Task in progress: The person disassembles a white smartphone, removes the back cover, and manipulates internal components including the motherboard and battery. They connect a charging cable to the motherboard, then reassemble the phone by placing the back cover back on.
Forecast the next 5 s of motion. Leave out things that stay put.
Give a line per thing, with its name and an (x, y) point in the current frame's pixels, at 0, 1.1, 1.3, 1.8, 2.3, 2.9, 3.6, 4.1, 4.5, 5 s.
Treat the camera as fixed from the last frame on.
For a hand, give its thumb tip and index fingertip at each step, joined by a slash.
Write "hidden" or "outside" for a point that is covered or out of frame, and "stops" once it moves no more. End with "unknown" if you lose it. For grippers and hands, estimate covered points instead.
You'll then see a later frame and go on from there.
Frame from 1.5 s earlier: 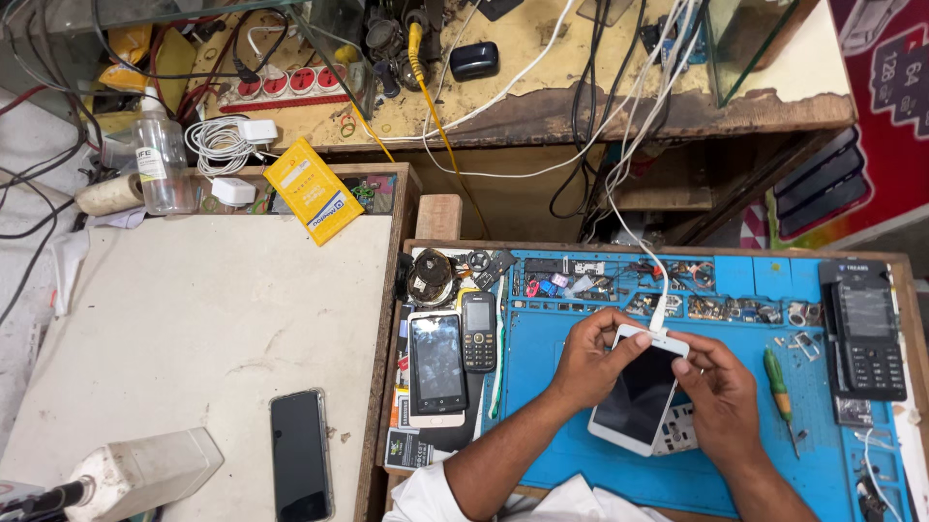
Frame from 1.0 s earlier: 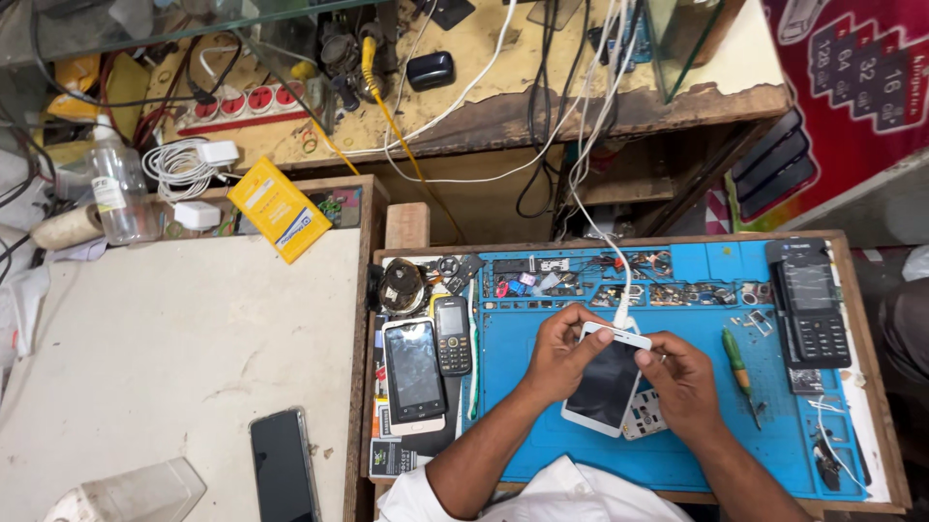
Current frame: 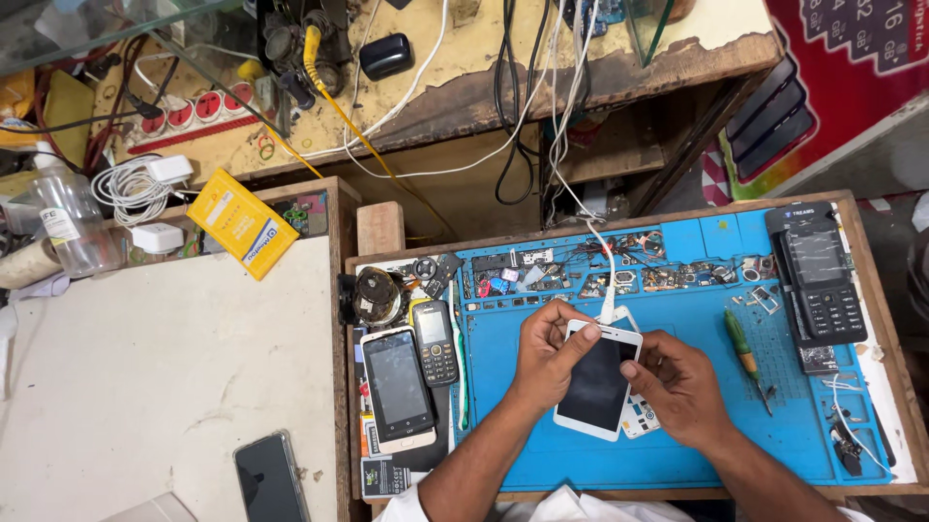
white smartphone: (597, 381) (598, 376) (599, 375) (597, 378) (595, 378) (590, 359) (563, 349) (566, 353) (544, 338) (551, 339)
white charging cable: (608, 258) (598, 248) (599, 247) (591, 249) (589, 249) (570, 236) (516, 237) (527, 233) (484, 230) (495, 228)
left hand: (594, 328)/(587, 331) (590, 326)/(583, 330) (590, 325)/(585, 329) (586, 328)/(581, 311) (585, 326)/(585, 324) (567, 315)/(564, 314) (529, 295)/(535, 295) (536, 299)/(540, 303) (502, 288)/(508, 290) (508, 285)/(517, 286)
right hand: (626, 367)/(621, 353) (634, 358)/(625, 346) (633, 356)/(625, 339) (627, 356)/(622, 337) (622, 356)/(617, 340) (608, 366)/(616, 367) (598, 379)/(597, 335) (591, 389)/(588, 358) (593, 402)/(589, 357) (583, 408)/(582, 351)

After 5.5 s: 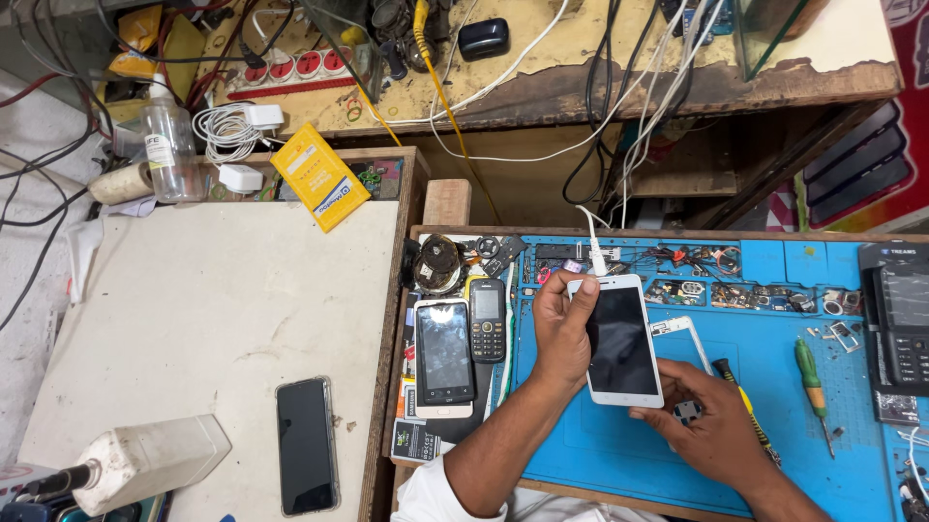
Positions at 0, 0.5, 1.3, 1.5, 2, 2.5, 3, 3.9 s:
white charging cable: (588, 216) (594, 214) (603, 216) (599, 216) (606, 216) (612, 204) (609, 208) (598, 213)
left hand: (592, 280)/(595, 288) (596, 285)/(597, 293) (601, 286)/(601, 296) (602, 288)/(601, 295) (602, 293)/(597, 293) (602, 275)/(595, 278) (598, 286)/(597, 281) (640, 305)/(625, 281)
right hand: (635, 415)/(642, 365) (630, 417)/(631, 368) (629, 418)/(629, 384) (628, 416)/(628, 385) (642, 420)/(646, 390) (651, 422)/(652, 381) (644, 413)/(640, 369) (642, 406)/(644, 357)

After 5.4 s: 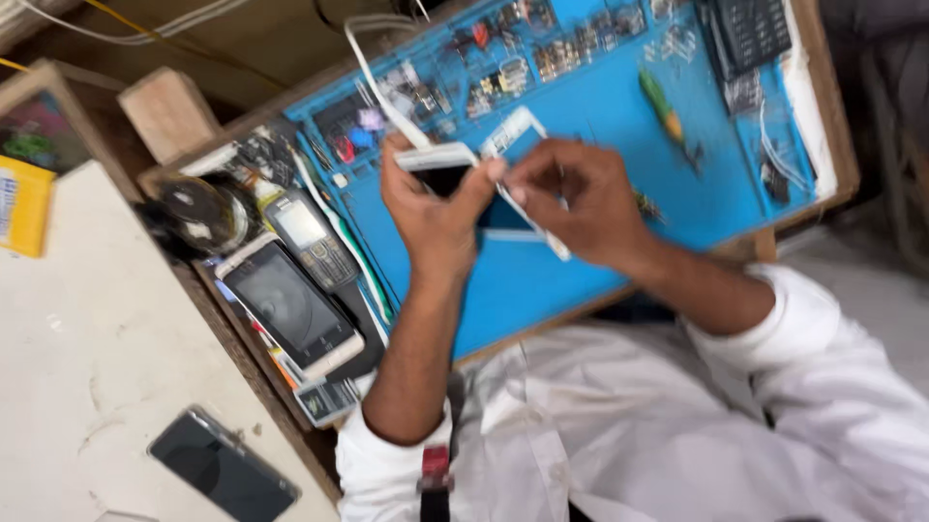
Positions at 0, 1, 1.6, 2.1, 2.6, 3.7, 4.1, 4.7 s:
white smartphone: (472, 191) (409, 239) (379, 270) (376, 268) (396, 277) (410, 256) stops
white charging cable: (353, 32) (253, 130) (227, 156) (228, 151) (254, 142) (269, 130) (277, 127) (287, 107)
white phone back frame: (523, 152) (523, 152) (534, 174) (537, 179) (525, 167) (569, 169) (557, 192) (557, 192)
yellow and black screwdriver: (647, 207) (647, 207) (582, 149) (646, 146) stops
left hand: (496, 164)/(442, 152) (388, 205)/(350, 188) (359, 249)/(327, 226) (354, 258)/(332, 227) (354, 264)/(337, 233) (391, 238)/(359, 220) (390, 226)/(363, 211) (377, 228)/(358, 212)
right hand: (517, 199)/(514, 188) (533, 282)/(531, 191) (560, 228)/(546, 171) (521, 243)/(512, 174) (491, 230)/(472, 103) (584, 212)/(591, 145) (587, 177)/(585, 139) (680, 130)/(690, 105)

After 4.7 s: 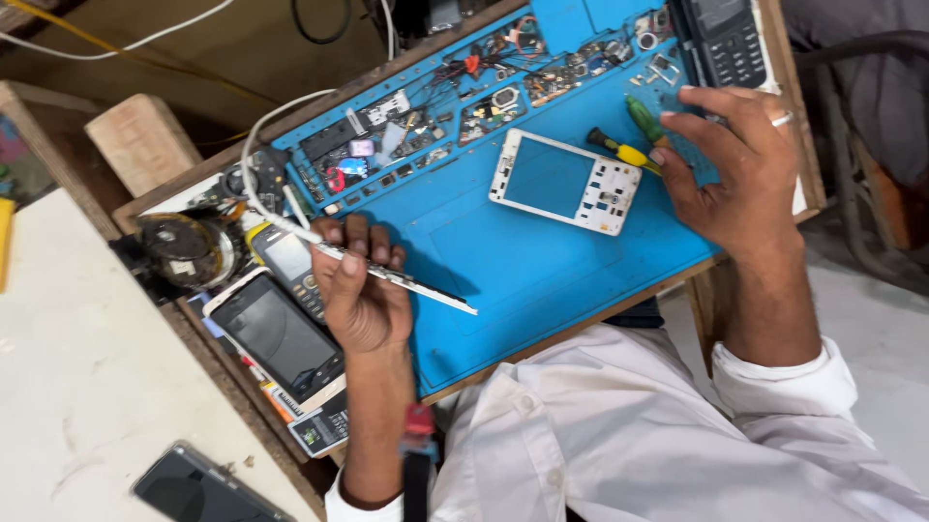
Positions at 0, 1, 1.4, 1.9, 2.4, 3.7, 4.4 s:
white smartphone: (395, 277) (387, 328) (359, 343) (400, 338) (417, 316) (430, 286) (465, 295)
white charging cable: (254, 132) (260, 157) (227, 181) (303, 141) (351, 126) (394, 107) outside
left hand: (358, 256)/(336, 238) (321, 317)/(345, 273) (262, 325)/(331, 275) (324, 281)/(398, 232) (361, 264)/(388, 201) (401, 249)/(440, 223) (443, 256)/(487, 235)
right hand: (660, 147)/(670, 124) (521, 156)/(513, 158) (489, 198)/(478, 195) (444, 239)/(426, 225) (390, 253)/(391, 251) (410, 197)/(399, 198) (500, 69)/(494, 79)

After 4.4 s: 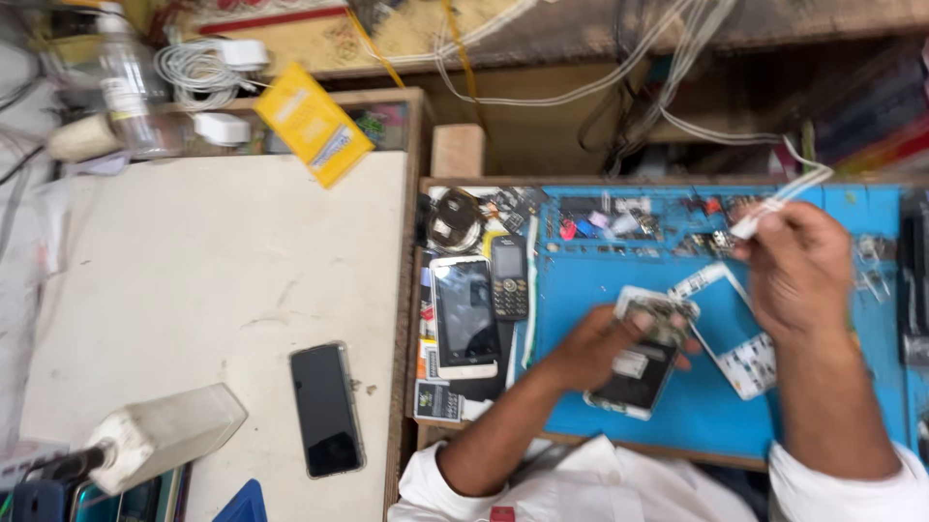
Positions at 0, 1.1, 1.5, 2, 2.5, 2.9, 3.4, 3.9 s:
white smartphone: (642, 354) (637, 341) (637, 343) (622, 317) (612, 302) (620, 323) (605, 310) (605, 307)
white charging cable: (813, 174) (721, 212) (725, 211) (630, 188) (574, 187) (569, 185) (554, 185) (556, 183)
left hand: (648, 313)/(684, 322) (640, 306)/(670, 316) (641, 306)/(671, 320) (608, 276)/(645, 275) (577, 270)/(599, 244) (605, 298)/(602, 250) (601, 287)/(581, 272) (612, 293)/(588, 272)
right hand: (772, 213)/(762, 219) (664, 273)/(673, 278) (664, 276)/(671, 284) (669, 276)/(679, 242) (626, 367)/(631, 308) (648, 378)/(631, 322) (641, 339)/(639, 312) (640, 328)/(643, 312)

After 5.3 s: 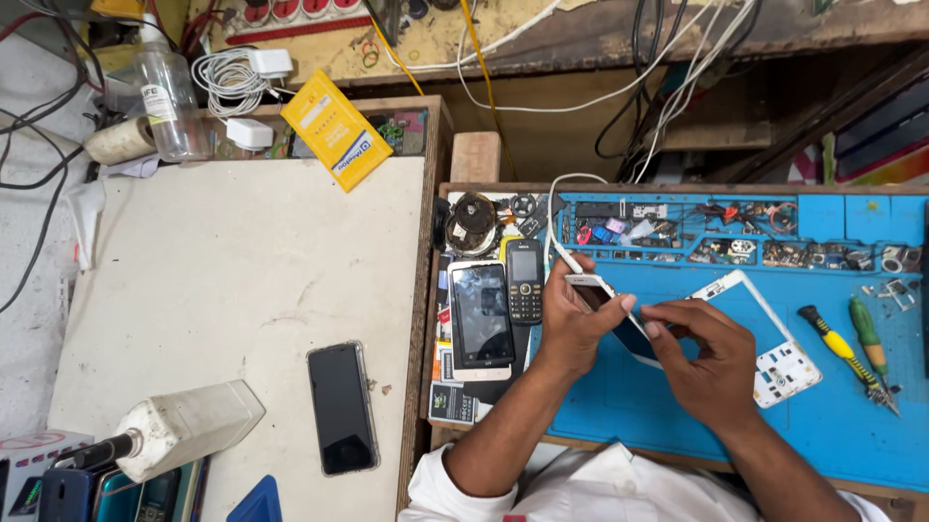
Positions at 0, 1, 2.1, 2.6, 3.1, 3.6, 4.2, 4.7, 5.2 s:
white smartphone: (617, 319) (627, 330) (614, 303) (610, 297) (611, 300) (591, 291) (616, 300) (614, 299) (626, 321)
white charging cable: (555, 186) (558, 190) (589, 176) (600, 181) (605, 180) (583, 176) (612, 175) (568, 169) (551, 181)
left hand: (630, 301)/(596, 265) (642, 311)/(601, 278) (636, 305)/(595, 276) (627, 303)/(596, 274) (613, 298)/(587, 273) (587, 285)/(563, 261) (619, 299)/(591, 270) (637, 305)/(594, 270) (637, 306)/(596, 280)

